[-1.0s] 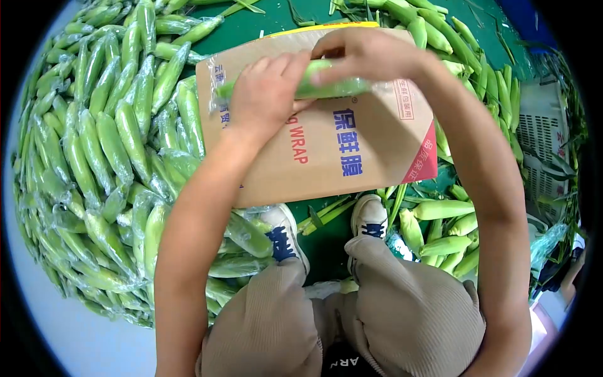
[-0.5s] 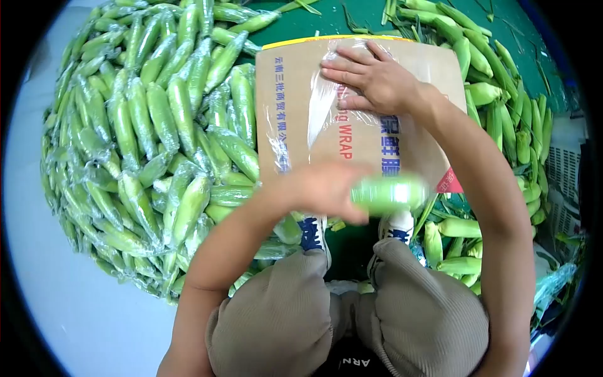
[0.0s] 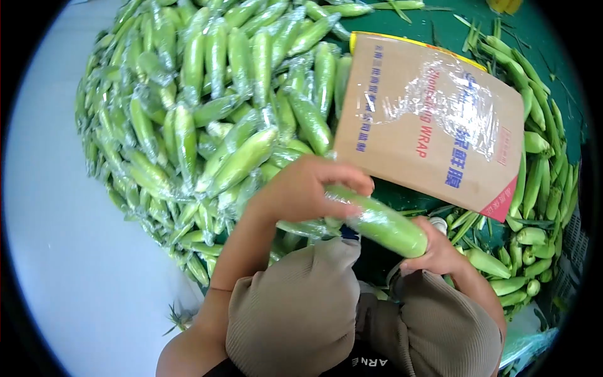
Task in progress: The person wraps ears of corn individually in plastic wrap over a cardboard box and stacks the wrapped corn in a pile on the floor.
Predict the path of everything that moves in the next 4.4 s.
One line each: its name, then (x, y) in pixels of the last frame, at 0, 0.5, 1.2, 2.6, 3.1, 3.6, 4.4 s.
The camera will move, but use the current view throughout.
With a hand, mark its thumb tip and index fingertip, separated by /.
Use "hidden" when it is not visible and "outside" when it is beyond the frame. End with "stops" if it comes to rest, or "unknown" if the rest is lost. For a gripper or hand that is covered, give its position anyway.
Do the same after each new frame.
green ear of corn: hidden (524, 181) (469, 97) (425, 158) (446, 89) (412, 229) hidden
clear plastic wrap: (433, 102) (433, 102) (430, 105) (421, 114) (436, 100) (390, 242) hidden
left hand: (355, 212)/(370, 161) (271, 190)/(274, 163) (443, 105)/(468, 76) (420, 164)/(420, 135) (435, 101)/(448, 71) (393, 243)/(418, 216) (309, 158)/(311, 133)
right hand: (396, 267)/(399, 225) (524, 201)/(529, 199) (479, 126)/(491, 87) (444, 174)/(458, 136) (461, 82)/(458, 65) (427, 109)/(422, 77) (488, 238)/(487, 236)

